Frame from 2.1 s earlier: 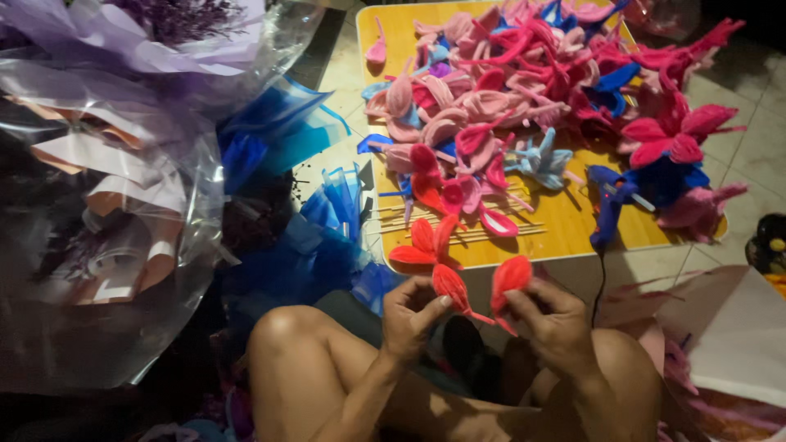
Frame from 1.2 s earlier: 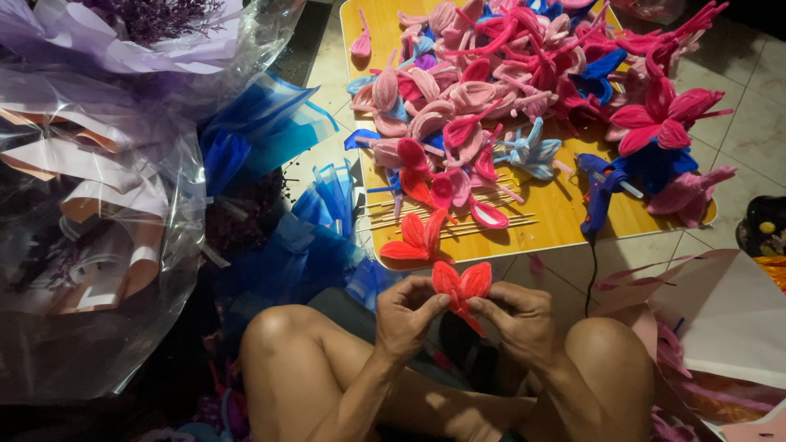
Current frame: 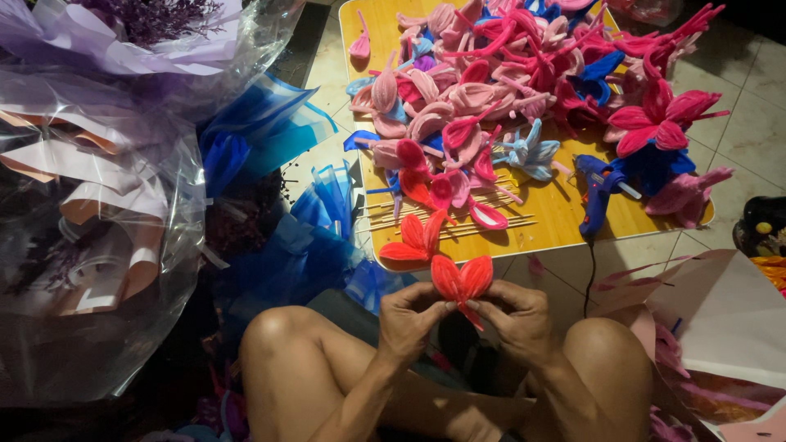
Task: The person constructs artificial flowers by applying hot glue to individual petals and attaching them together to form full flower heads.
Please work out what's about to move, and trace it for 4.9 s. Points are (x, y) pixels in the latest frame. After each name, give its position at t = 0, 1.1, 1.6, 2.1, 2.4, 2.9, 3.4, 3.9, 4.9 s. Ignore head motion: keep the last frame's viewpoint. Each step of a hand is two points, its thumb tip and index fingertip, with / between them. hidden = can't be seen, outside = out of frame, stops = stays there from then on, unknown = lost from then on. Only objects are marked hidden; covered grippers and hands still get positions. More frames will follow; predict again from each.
red pipe-cleaner petal: (446, 277) (439, 275) (439, 275) (440, 276) (432, 271) (419, 267) (416, 268) (440, 273) (439, 273)
red pipe-cleaner petal: (475, 277) (468, 271) (468, 272) (468, 274) (458, 274) (438, 265) (435, 262) (469, 275) (468, 276)
left hand: (457, 302)/(451, 291) (453, 298)/(446, 289) (454, 300)/(447, 292) (453, 301)/(448, 293) (464, 302)/(445, 289) (445, 292)/(435, 292) (443, 288)/(435, 275) (449, 295)/(446, 287) (450, 298)/(450, 294)
right hand: (467, 303)/(466, 294) (469, 296)/(465, 296) (463, 302)/(459, 297) (461, 302)/(456, 296) (458, 299)/(456, 294) (448, 310)/(448, 304) (447, 308)/(444, 301) (461, 298)/(458, 295) (463, 298)/(455, 292)

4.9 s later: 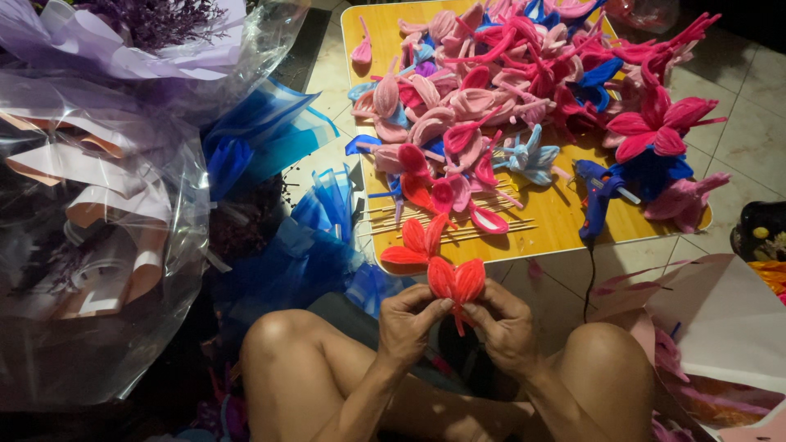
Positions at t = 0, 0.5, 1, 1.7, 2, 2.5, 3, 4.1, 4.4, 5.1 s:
red pipe-cleaner petal: (441, 277) (438, 276) (437, 276) (530, 217) (538, 211) stops
red pipe-cleaner petal: (469, 280) (469, 277) (467, 278) (556, 221) (561, 214) stops
red three-petal flower piece: (415, 242) (415, 242) (415, 242) (415, 242) (415, 242) (415, 242) (426, 247) (426, 281) stops
blue hot glue gun: (599, 185) (599, 185) (599, 185) (599, 185) (599, 185) (599, 185) (599, 185) (616, 192) (637, 222) (519, 297)
left hand: (451, 302)/(451, 298) (452, 301)/(444, 292) (450, 300)/(443, 294) (413, 280)/(411, 272) (390, 267)/(387, 264) (397, 273)/(385, 247) (416, 268)/(408, 253) (429, 306)/(418, 283) (434, 302)/(418, 274) (434, 308)/(422, 283)
right hand: (464, 302)/(456, 296) (461, 301)/(457, 301) (459, 303)/(454, 297) (538, 256)/(543, 246) (546, 241)/(554, 233) (530, 246)/(539, 237) (437, 269)/(443, 260) (601, 207)/(602, 219) (621, 245)/(618, 238) (514, 317)/(526, 305)

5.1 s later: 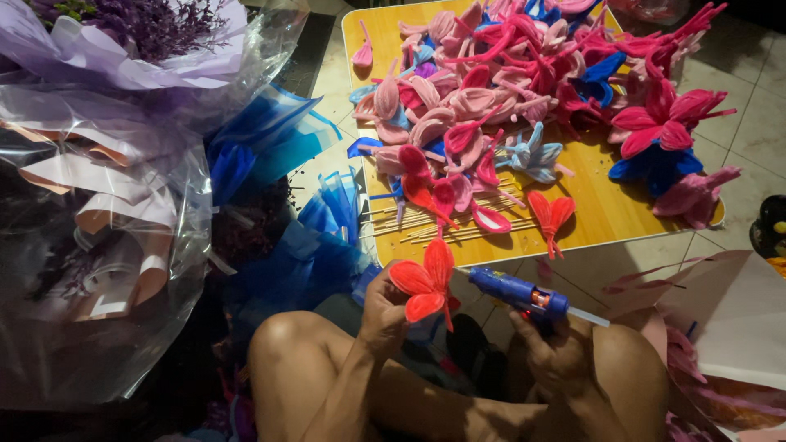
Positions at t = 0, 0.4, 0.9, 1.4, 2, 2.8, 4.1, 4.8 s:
red pipe-cleaner petal: (540, 209) (540, 209) (540, 209) (540, 209) (540, 209) (540, 209) (506, 247) (474, 269)
red pipe-cleaner petal: (561, 211) (561, 211) (561, 211) (561, 211) (561, 211) (561, 211) (529, 268) (487, 298)
red three-petal flower piece: (426, 282) (422, 279) (418, 277) (420, 280) (410, 277) (415, 273) (430, 282) (431, 288)
blue hot glue gun: (521, 295) (513, 301) (505, 311) (511, 317) (539, 297) (620, 185) (611, 187) (611, 187)
left hand: (433, 306)/(422, 281) (428, 301)/(419, 279) (425, 299)/(419, 273) (430, 302)/(422, 276) (417, 294)/(408, 277) (421, 293)/(411, 263) (448, 308)/(429, 286) (450, 312)/(426, 279)
right hand: (516, 315)/(529, 303) (512, 327)/(528, 322) (506, 336)/(519, 310) (511, 341)/(520, 316) (567, 311)/(522, 309) (601, 201)/(618, 200) (531, 274)/(534, 278) (471, 308)/(472, 303)

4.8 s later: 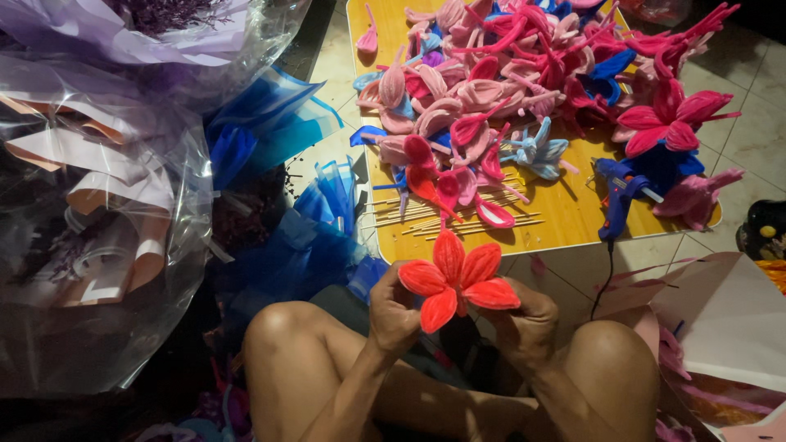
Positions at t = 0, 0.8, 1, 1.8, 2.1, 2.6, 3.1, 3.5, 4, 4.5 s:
red pipe-cleaner petal: (480, 264) (482, 273) (483, 275) (477, 284) (478, 286) (480, 285) (478, 269) (484, 280) (487, 287) (487, 278)
red pipe-cleaner petal: (493, 293) (479, 308) (482, 311) (478, 321) (478, 321) (481, 318) (482, 299) (483, 311) (485, 321) (481, 309)
red three-petal flower piece: (435, 281) (438, 286) (438, 289) (433, 302) (433, 301) (436, 298) (436, 284) (439, 289) (440, 294) (440, 285)
left hand: (454, 306)/(430, 272) (454, 311)/(437, 277) (453, 304)/(436, 276) (452, 314)/(445, 291) (450, 316)/(442, 304) (450, 309)/(443, 306) (451, 295)/(439, 293) (446, 306)/(447, 296) (443, 311)/(445, 309) (455, 299)/(449, 294)
right hand: (475, 303)/(475, 297) (471, 305)/(478, 291) (468, 306)/(476, 295) (464, 319)/(474, 295) (462, 319)/(474, 294) (461, 315)/(473, 291) (458, 302)/(467, 291) (459, 307)/(466, 301) (464, 317)/(471, 318) (465, 301)/(472, 288)

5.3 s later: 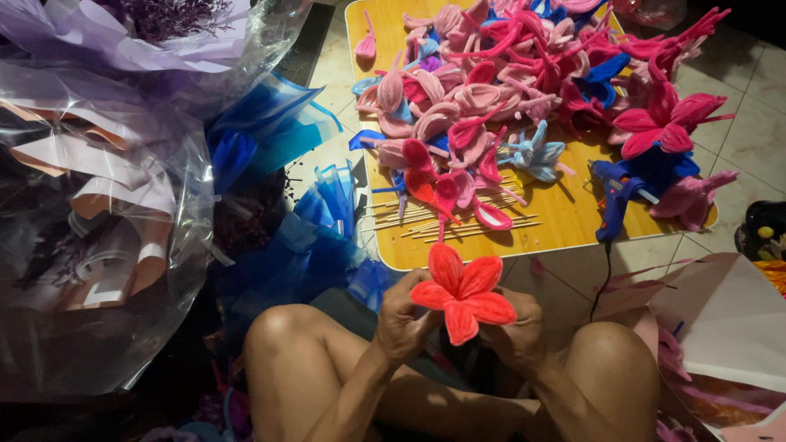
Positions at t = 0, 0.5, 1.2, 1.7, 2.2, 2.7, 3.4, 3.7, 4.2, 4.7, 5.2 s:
red pipe-cleaner petal: (480, 276) (486, 285) (475, 279) (457, 292) (455, 297) (495, 266) (482, 291) (475, 292) (479, 287) (483, 274) (506, 289)
red pipe-cleaner petal: (491, 308) (492, 320) (462, 312) (449, 323) (445, 325) (491, 300) (469, 321) (458, 319) (460, 309) (454, 280) (496, 325)
red three-petal flower piece: (443, 296) (443, 305) (430, 281) (416, 297) (416, 296) (459, 272) (443, 283) (437, 277) (445, 264) (439, 254) (464, 296)
left hand: (448, 303)/(447, 303) (447, 319)/(450, 316) (446, 304)/(435, 285) (451, 309)/(442, 300) (441, 306)/(428, 310) (456, 304)/(440, 269) (459, 313)/(458, 292) (451, 304)/(437, 305) (441, 287)/(432, 274) (452, 291)/(449, 284) (460, 315)/(458, 282)
right hand: (477, 317)/(478, 324) (470, 332)/(479, 328) (487, 294)/(471, 292) (449, 336)/(462, 344) (444, 339)/(450, 337) (506, 301)/(500, 317) (497, 285)/(485, 286) (493, 290)/(477, 287) (504, 286)/(482, 284) (458, 307)/(463, 287) (466, 314)/(473, 305)

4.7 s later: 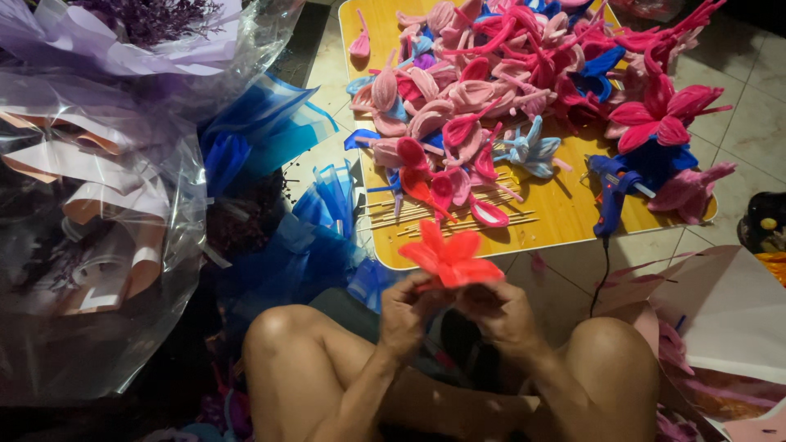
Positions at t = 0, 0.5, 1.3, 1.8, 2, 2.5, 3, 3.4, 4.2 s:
red pipe-cleaner petal: (479, 271) (502, 285) (492, 313) (492, 317) (490, 309) (489, 292) (492, 308) (491, 308) (490, 288)
red pipe-cleaner petal: (451, 277) (493, 322) (457, 331) (459, 338) (456, 330) (470, 322) (467, 331) (465, 332) (481, 325)
red three-petal flower piece: (435, 252) (461, 293) (449, 282) (449, 286) (448, 280) (442, 281) (449, 285) (449, 285) (443, 290)
left hand: (448, 288)/(445, 282) (454, 313)/(453, 280) (449, 303)/(448, 299) (453, 308)/(451, 309) (448, 300)/(447, 296) (449, 302)/(452, 292) (448, 316)/(448, 306) (448, 314)/(447, 302) (450, 304)/(450, 300)
right hand: (455, 305)/(459, 285) (463, 311)/(470, 302) (471, 324)/(470, 316) (473, 329)/(469, 318) (480, 323)/(470, 311) (469, 311)/(466, 297) (469, 311)/(474, 304) (483, 318)/(487, 321) (465, 318)/(469, 291)

